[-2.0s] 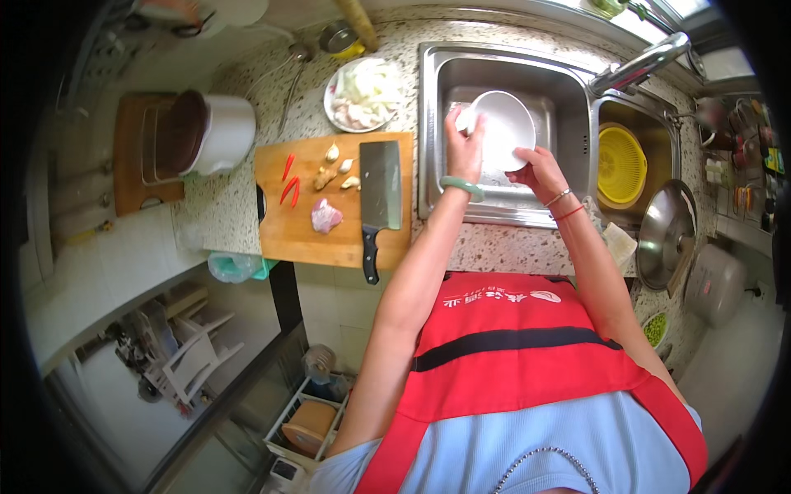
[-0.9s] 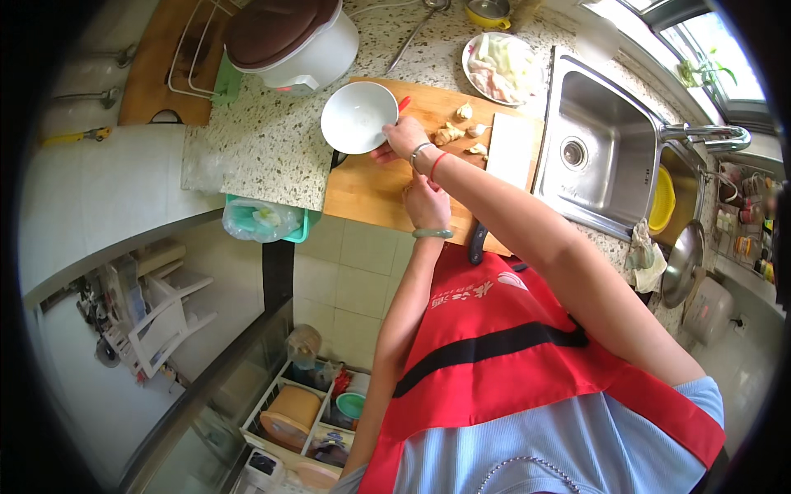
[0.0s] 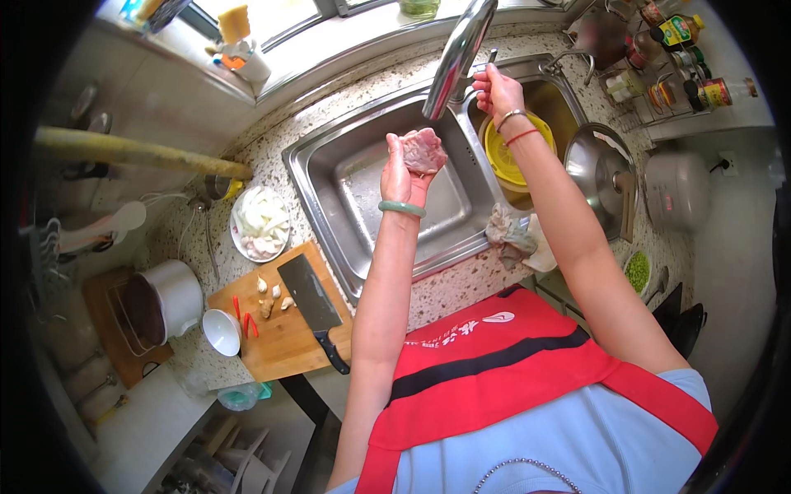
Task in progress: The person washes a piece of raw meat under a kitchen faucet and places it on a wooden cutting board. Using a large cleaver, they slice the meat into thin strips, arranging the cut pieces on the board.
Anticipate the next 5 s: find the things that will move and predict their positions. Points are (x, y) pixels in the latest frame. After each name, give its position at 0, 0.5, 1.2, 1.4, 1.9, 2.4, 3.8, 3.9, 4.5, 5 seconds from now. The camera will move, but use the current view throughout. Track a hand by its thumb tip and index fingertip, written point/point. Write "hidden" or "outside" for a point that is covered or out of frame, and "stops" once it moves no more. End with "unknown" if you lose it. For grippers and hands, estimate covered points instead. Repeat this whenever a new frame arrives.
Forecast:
raw pink meat: (423, 151) (429, 145) (418, 171) (414, 170) (417, 168) (419, 165) (411, 175) (412, 180) (393, 212) (333, 259)
left hand: (386, 136)/(416, 131) (412, 133)/(422, 129) (415, 166)/(404, 147) (411, 166)/(400, 150) (393, 167)/(387, 160) (406, 157)/(407, 153) (409, 184)/(397, 161) (409, 190)/(403, 166) (388, 202)/(386, 198) (325, 243)/(332, 232)
right hand: (489, 64)/(473, 76) (492, 50)/(479, 68) (415, 159)/(398, 159) (414, 158)/(397, 161) (406, 164)/(393, 163) (431, 153)/(422, 148) (415, 164)/(413, 163) (410, 168)/(405, 169) (416, 215)/(417, 210) (337, 345)/(340, 337)

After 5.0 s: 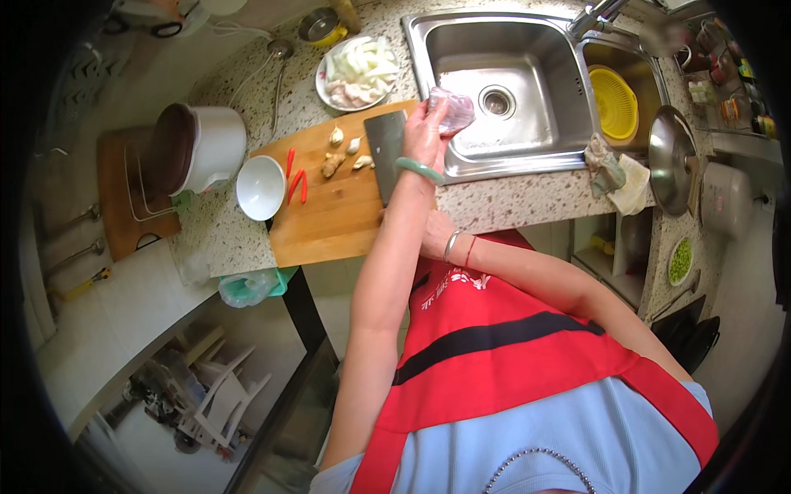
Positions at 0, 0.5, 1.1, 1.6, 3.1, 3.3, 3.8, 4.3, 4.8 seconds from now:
raw pink meat: (452, 111) (370, 202) (376, 211) (380, 210) (384, 212) (383, 209) (384, 216) stops
cleaver with black handle: (388, 154) (397, 160) (417, 158) (386, 203) (398, 209) (386, 200) (376, 210) (394, 204) (385, 219)
left hand: (441, 98)/(448, 93) (356, 193)/(364, 188) (377, 212)/(368, 202) (382, 208)/(377, 205) (382, 211)/(377, 210) (381, 211)/(375, 211) (384, 215)/(380, 213) stops
right hand: (398, 234)/(402, 226) (403, 230)/(404, 190) (447, 217)/(456, 181) (425, 225)/(435, 222) (441, 224)/(446, 221) (426, 218)/(438, 219) (427, 230)/(431, 226) (437, 227)/(444, 225) (441, 238)/(443, 234)

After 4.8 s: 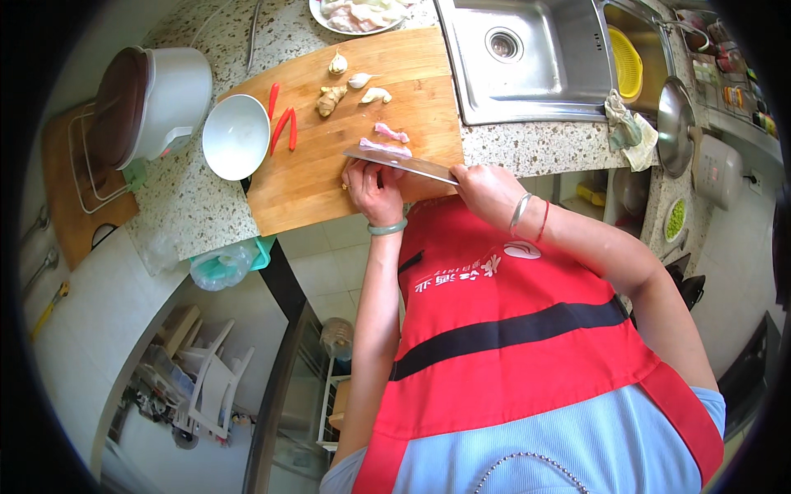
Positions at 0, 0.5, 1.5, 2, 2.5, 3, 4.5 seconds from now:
cleaver with black handle: (403, 163) (398, 158) (416, 123) (383, 154) (404, 152) (398, 165) (413, 162)
right hand: (464, 187)/(466, 182) (453, 179)/(457, 173) (453, 160)/(463, 164) (438, 175)/(441, 173) (453, 174)/(468, 176) (458, 184)/(458, 178) (458, 180)/(468, 178)

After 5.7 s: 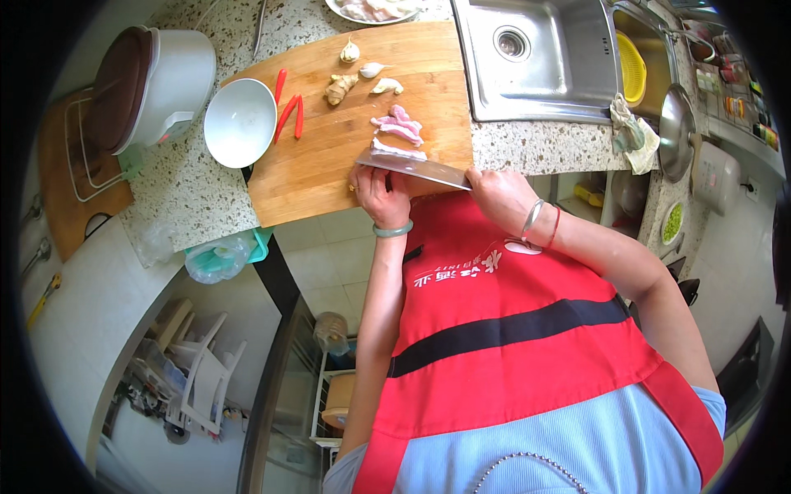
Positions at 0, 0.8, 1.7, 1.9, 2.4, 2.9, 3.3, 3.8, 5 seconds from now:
cleaver with black handle: (417, 169) (408, 161) (413, 147) (408, 154) (418, 169) (396, 166) (392, 163) (359, 155) (454, 101)
right hand: (477, 187)/(481, 184) (464, 183)/(467, 173) (460, 168)/(472, 168) (459, 172)/(469, 171) (474, 187)/(480, 184) (456, 183)/(458, 176) (447, 179)/(452, 173) (420, 172)/(419, 164) (482, 156)/(486, 167)

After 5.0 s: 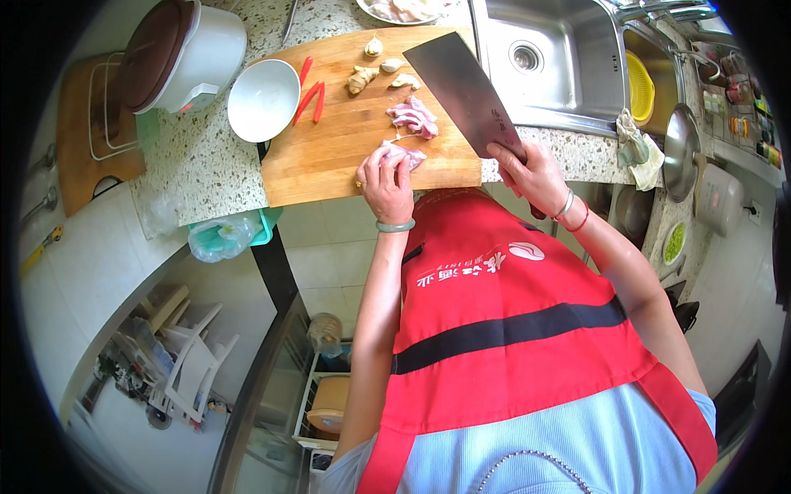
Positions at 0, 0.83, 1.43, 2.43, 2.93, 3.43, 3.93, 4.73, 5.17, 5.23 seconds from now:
cleaver with black handle: (467, 99) (419, 135) (421, 168) (370, 146) (418, 121) (420, 171) (406, 168) (372, 156) (411, 128) (406, 136)
right hand: (490, 152)/(493, 164) (457, 157)/(464, 157) (474, 192)/(479, 189) (426, 173)/(433, 168) (457, 158)/(464, 159) (467, 189)/(476, 186) (463, 185)/(466, 183) (428, 176)/(434, 172) (450, 161)/(458, 161) (448, 161)/(456, 160)

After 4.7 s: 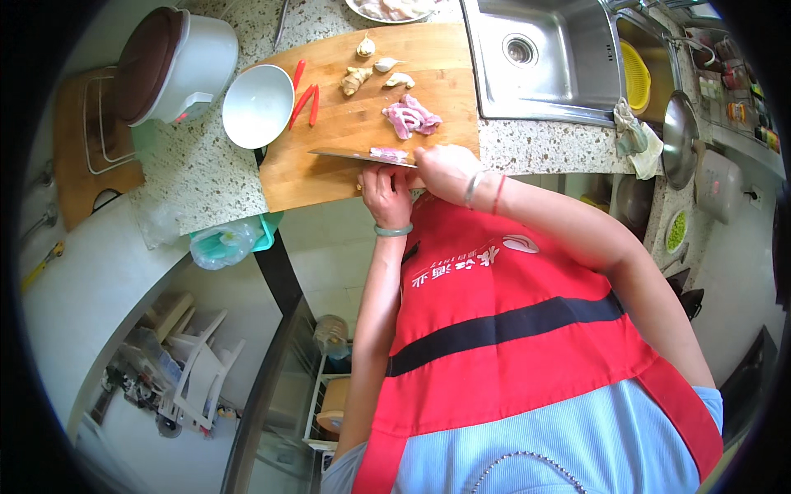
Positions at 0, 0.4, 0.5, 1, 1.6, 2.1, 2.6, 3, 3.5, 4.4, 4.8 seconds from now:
raw pink meat: (389, 156) (392, 163) (392, 164) (394, 163) (410, 123) (410, 123) (406, 125) (372, 124) (350, 133) (357, 142) (347, 143)
cleaver with black handle: (368, 157) (407, 128) (402, 135) (412, 167) (404, 164) (417, 159) (455, 118) (422, 148) (446, 128) (453, 137) (466, 133)
left hand: (400, 168)/(396, 169) (395, 171)/(388, 166) (395, 171)/(387, 163) (393, 170)/(389, 170) (392, 174)/(389, 176) (391, 169)/(386, 171) (401, 156)/(397, 145) (393, 150)/(391, 142) (359, 146)/(352, 140) (358, 130)/(358, 119) (419, 147)/(423, 133)
right hand: (426, 175)/(432, 170) (447, 158)/(455, 158) (444, 159)/(452, 158) (455, 182)/(470, 181) (441, 185)/(457, 186) (456, 176)/(467, 174) (484, 160)/(497, 167) (453, 185)/(463, 189) (474, 168)/(483, 179) (480, 177)/(491, 187) (491, 176)/(499, 186)

